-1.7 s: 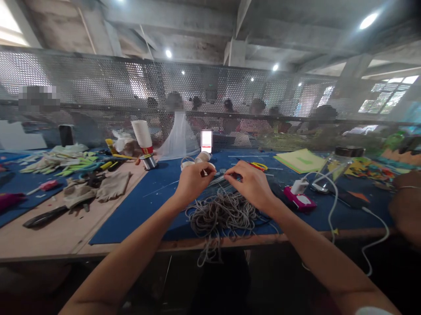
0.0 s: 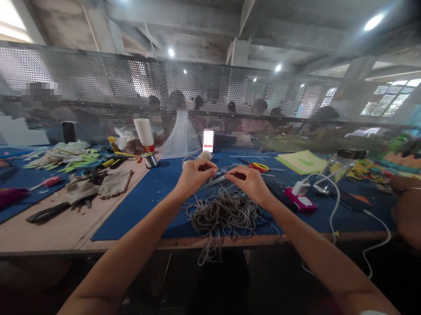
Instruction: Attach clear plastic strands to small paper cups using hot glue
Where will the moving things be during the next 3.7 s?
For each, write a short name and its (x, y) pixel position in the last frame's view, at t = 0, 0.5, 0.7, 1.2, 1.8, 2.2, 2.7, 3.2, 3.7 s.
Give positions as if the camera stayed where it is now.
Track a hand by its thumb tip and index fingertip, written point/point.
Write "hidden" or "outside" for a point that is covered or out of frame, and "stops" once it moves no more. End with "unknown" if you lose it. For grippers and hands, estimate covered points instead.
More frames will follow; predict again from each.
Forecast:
left hand: (217, 171)/(218, 171) (218, 177)/(220, 179) (219, 177)/(222, 178) (217, 172)/(218, 173) (221, 177)/(222, 178) (218, 172)/(218, 173) (219, 177)/(221, 179) (217, 171)/(218, 172) (219, 177)/(221, 178)

